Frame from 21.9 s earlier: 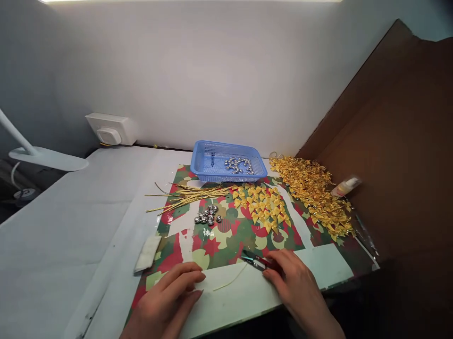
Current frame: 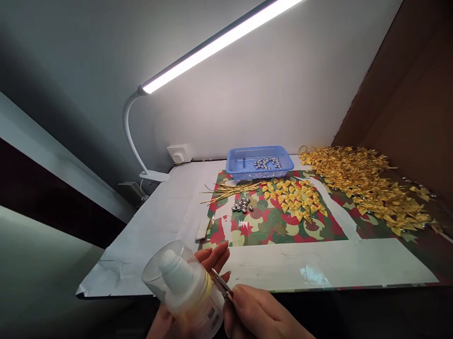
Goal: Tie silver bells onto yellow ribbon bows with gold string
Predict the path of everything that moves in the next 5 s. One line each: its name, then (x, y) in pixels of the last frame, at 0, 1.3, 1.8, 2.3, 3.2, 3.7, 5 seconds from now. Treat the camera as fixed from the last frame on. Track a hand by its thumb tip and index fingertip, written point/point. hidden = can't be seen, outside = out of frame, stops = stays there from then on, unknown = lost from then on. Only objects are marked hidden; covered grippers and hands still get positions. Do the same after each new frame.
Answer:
red-handled thread snips: (224, 287) hidden hidden (269, 255) stops
small pump bottle with clear cap: (184, 290) (433, 166) (419, 148) (408, 161) stops
thin gold thread: hidden hidden hidden (321, 270) (264, 242) (301, 253) (290, 267)
right hand: (235, 281)/(227, 329) (404, 175)/(424, 160) (417, 143)/(428, 140) (407, 157)/(421, 143) (258, 232)/(263, 246) (334, 228)/(329, 230) (320, 244)/(319, 256)

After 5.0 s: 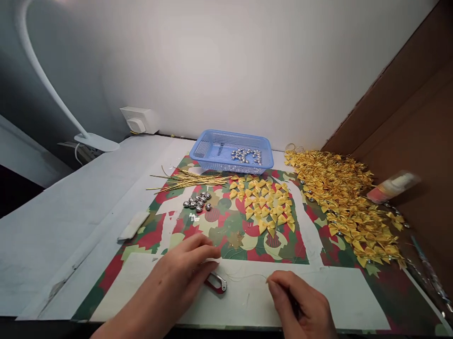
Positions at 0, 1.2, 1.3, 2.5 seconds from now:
thin gold thread: (244, 277) (242, 277) (241, 276) (273, 250)
left hand: (209, 255)/(219, 265) (219, 248)/(220, 266) (217, 244)/(218, 262) (197, 228)/(192, 241)
right hand: (272, 281)/(267, 294) (262, 276)/(254, 288) (263, 276)/(256, 288) (349, 264)/(347, 268)

